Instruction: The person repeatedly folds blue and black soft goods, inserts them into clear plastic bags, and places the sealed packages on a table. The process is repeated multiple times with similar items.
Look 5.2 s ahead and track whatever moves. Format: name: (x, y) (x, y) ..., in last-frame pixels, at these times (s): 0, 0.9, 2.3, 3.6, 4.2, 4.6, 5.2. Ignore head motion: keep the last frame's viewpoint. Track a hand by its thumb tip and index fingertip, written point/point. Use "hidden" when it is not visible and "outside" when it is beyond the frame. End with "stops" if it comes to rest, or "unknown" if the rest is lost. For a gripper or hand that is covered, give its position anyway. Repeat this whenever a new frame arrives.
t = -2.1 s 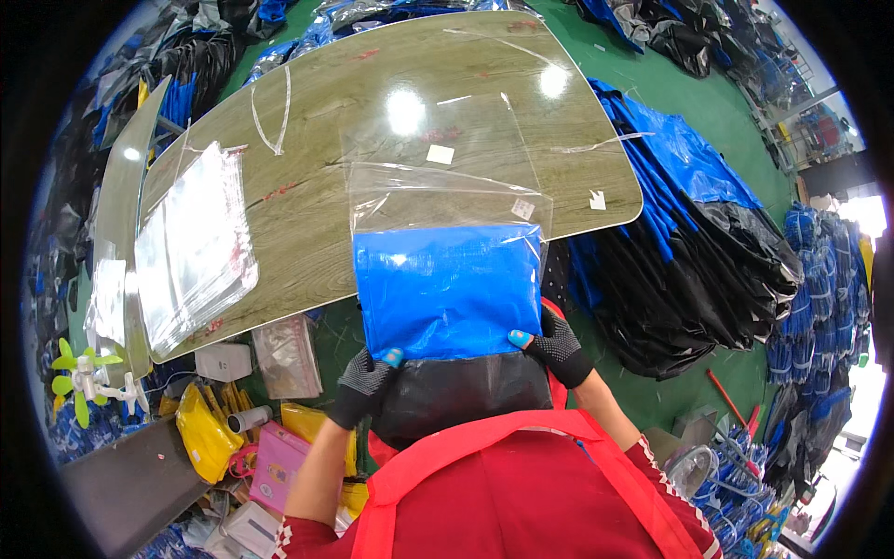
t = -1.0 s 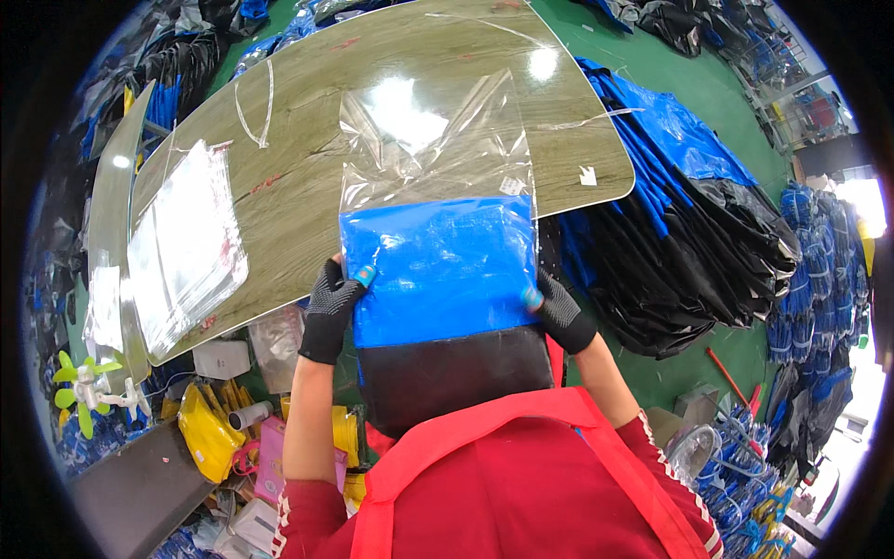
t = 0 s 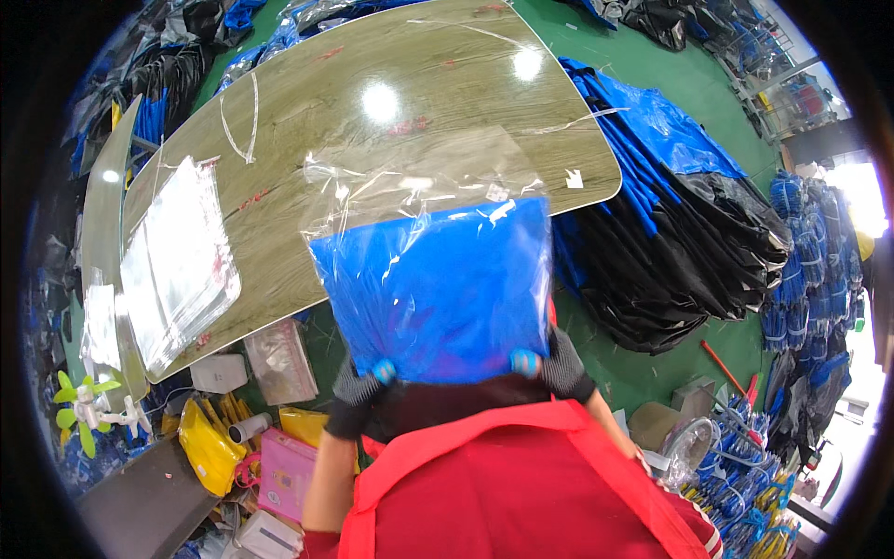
blue and black tarp bag: (440, 310) (428, 318) (426, 324) (463, 180) (410, 132) (403, 118) (360, 63)
clear plastic bag: (430, 254) (420, 260) (420, 292) (462, 183) (409, 136) (403, 124) (362, 26)
left hand: (389, 360)/(374, 330) (353, 331)/(364, 307) (348, 339)/(350, 307) (388, 232)/(377, 157) (219, 155)/(240, 133) (174, 197)/(197, 162) unknown
right hand: (511, 358)/(508, 308) (493, 373)/(487, 344) (490, 352)/(487, 309) (525, 197)/(613, 111) (562, 100)/(548, 85) (633, 123)/(644, 97) outside

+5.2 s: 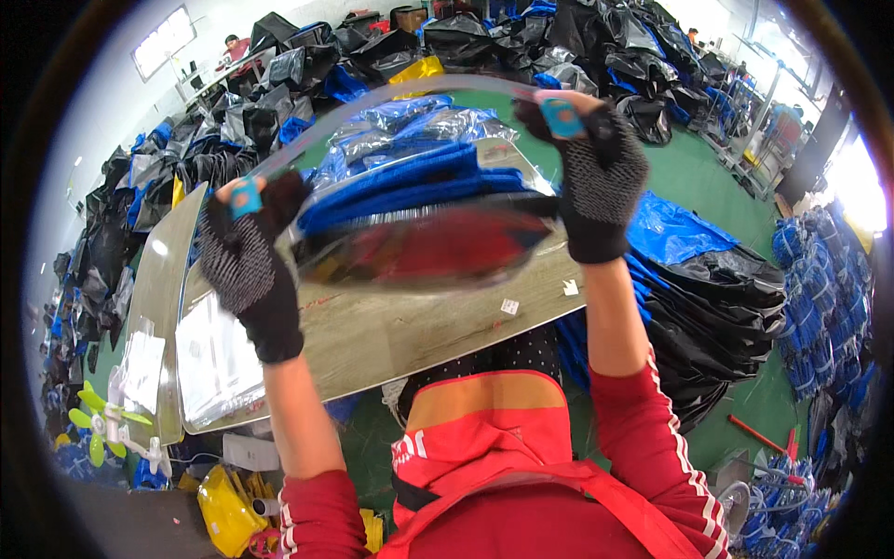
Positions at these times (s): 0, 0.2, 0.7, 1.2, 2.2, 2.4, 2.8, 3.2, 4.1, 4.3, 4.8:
blue and black tarp bag: (419, 217) (443, 296) (459, 378) (456, 388) (461, 387) (461, 388) (459, 387) (457, 387) (432, 311) (432, 151) (432, 124)
clear plastic bag: (419, 198) (436, 270) (457, 363) (452, 370) (459, 369) (460, 372) (457, 370) (457, 387) (432, 311) (432, 151) (432, 124)
blue and black tarp bag: (698, 252) (698, 252) (698, 252) (698, 252) (698, 252) (698, 252) (698, 252) (698, 252) (690, 220) (682, 206) (587, 316)
thin adhesive backing strip: hidden hidden hidden hidden (390, 282) (438, 251) (518, 263) (517, 251) (517, 251) (517, 251) hidden
left hand: (238, 196)/(247, 187) (245, 224)/(260, 220) (379, 304)/(384, 304) (370, 284)/(383, 285) (383, 289)/(384, 282) (375, 285)/(383, 282) (356, 279)/(370, 285) (356, 349)/(367, 344) (347, 260)/(362, 257) (352, 199)/(379, 200) (418, 220)/(416, 233)
right hand: (557, 125)/(559, 105) (553, 168)/(545, 162) (491, 272)/(490, 282) (461, 258)/(463, 248) (390, 285)/(393, 272) (426, 231)/(429, 228) (518, 243)/(521, 247) (533, 323)/(512, 315) (672, 199)/(673, 197) (696, 210)/(693, 199) (522, 489)/(507, 485)

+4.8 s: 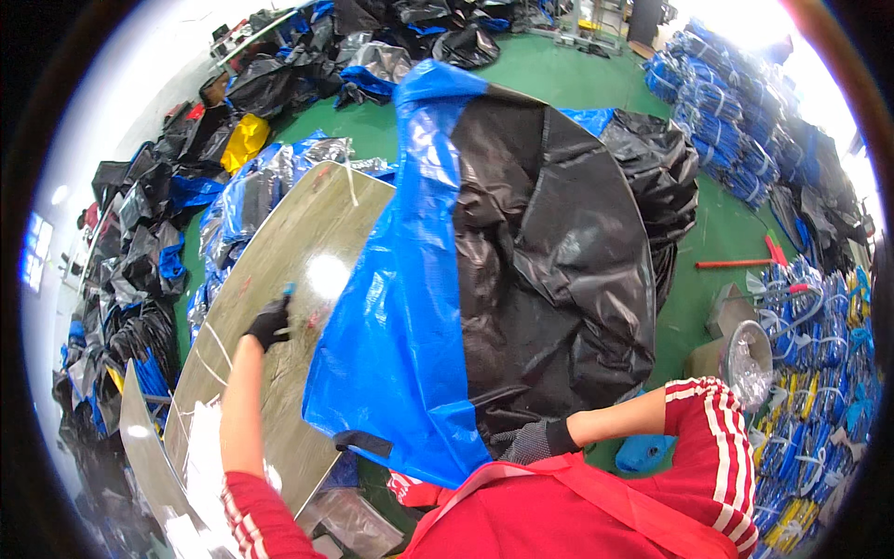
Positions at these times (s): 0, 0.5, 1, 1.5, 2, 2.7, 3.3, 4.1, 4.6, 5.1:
blue and black tarp bag: (482, 279) (403, 303) (299, 387) (322, 359) (320, 350) (325, 335) (332, 341) (288, 359) (322, 375) (314, 386)
left hand: (286, 293)/(295, 303) (226, 398)/(217, 390) (249, 474)/(229, 462) (307, 401)/(278, 383) (395, 310)/(352, 274) (422, 294)/(396, 262) (424, 293)/(383, 257) (365, 354)/(340, 323) (333, 383)/(304, 361) (350, 461)/(314, 451)
right hand: (511, 476)/(498, 477) (584, 251)/(607, 231) (396, 251)/(419, 203) (437, 180)/(445, 183) (384, 197)/(392, 164) (442, 208)/(466, 200) (456, 109)/(459, 74) (232, 215)/(228, 201) (429, 325)/(412, 309) (467, 331)/(442, 335)

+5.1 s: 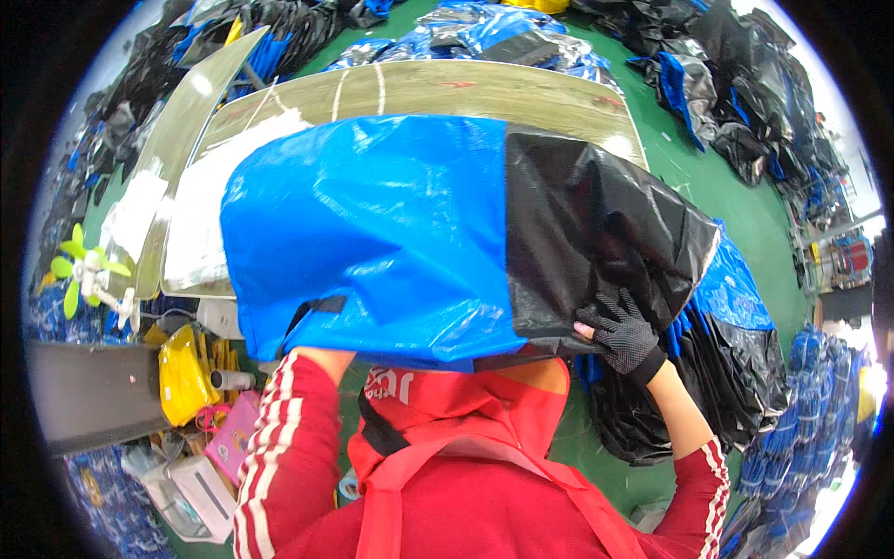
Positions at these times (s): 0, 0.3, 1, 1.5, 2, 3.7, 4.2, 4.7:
blue and black tarp bag: (468, 245) (459, 255) (478, 250) (486, 252) (519, 237) (457, 284) (419, 286) (461, 276)
left hand: (377, 312)/(357, 269) (262, 308)/(244, 278) (507, 252)/(515, 208) (588, 241)/(597, 202) (608, 228)/(625, 199) (386, 318)/(418, 301) (217, 337)/(200, 314) (307, 249)/(285, 210)
right hand: (586, 343)/(571, 322) (586, 348)/(574, 325) (581, 249)/(605, 203) (600, 217)/(614, 196) (673, 240)/(667, 239) (584, 243)/(588, 229) (591, 238)/(602, 225) (591, 246)/(608, 243)

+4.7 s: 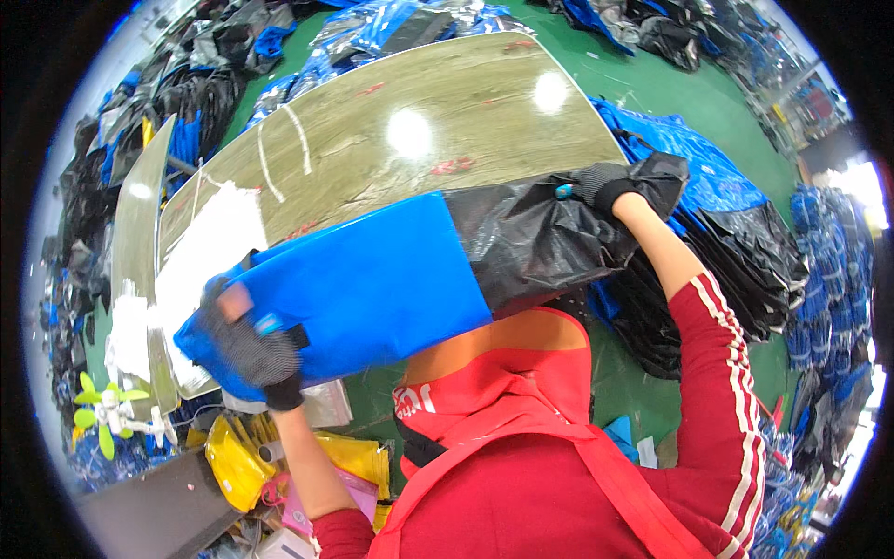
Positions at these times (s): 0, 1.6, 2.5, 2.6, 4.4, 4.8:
blue and black tarp bag: (440, 273) (398, 280) (420, 273) (421, 274) (529, 184) (514, 222)
clear plastic bag: (210, 259) (210, 259) (210, 259) (210, 259) (210, 259) (201, 301)
left hand: (289, 308)/(253, 283) (410, 283)/(402, 233) (277, 340)/(272, 332) (278, 347)/(281, 341) (438, 246)/(441, 230) (231, 261)/(226, 264)
right hand: (556, 191)/(573, 181) (416, 311)/(425, 234) (371, 272)/(372, 230) (371, 270)/(373, 230) (585, 241)/(576, 220) (572, 236)/(561, 222)

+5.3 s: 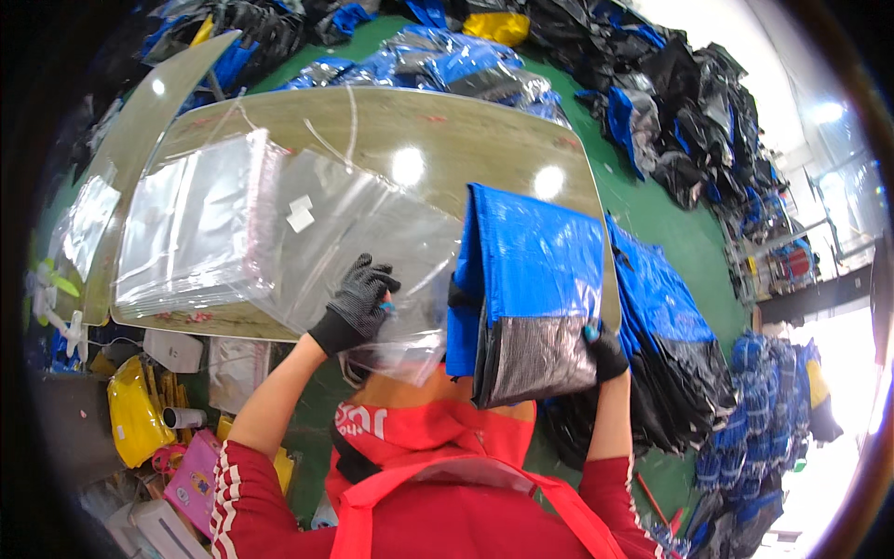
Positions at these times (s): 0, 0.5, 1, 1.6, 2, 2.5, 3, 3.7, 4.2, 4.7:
blue and black tarp bag: (531, 296) (420, 369) (402, 386) (396, 389) (404, 396) (441, 400) (451, 404) (456, 398) (459, 396) (443, 402)
clear plastic bag: (366, 266) (393, 268) (388, 266) (430, 256) (451, 273) (487, 314) (493, 326) (488, 340) (483, 350) (471, 342)
left hand: (380, 297)/(386, 289) (359, 298)/(363, 286) (350, 329)/(353, 320) (316, 310)/(323, 304) (360, 373)/(353, 346) (389, 433)/(369, 390) (378, 386)/(377, 372) (412, 443)/(398, 411) (375, 417)/(369, 401) (391, 448)/(381, 406)
right hand: (581, 326)/(575, 314) (480, 391)/(466, 366) (448, 269)/(450, 274) (481, 350)/(476, 344) (475, 403)/(473, 399) (492, 440)/(487, 415) (502, 443)/(503, 421) (491, 460)/(491, 439) (491, 454)/(494, 440) (502, 456)/(505, 409)

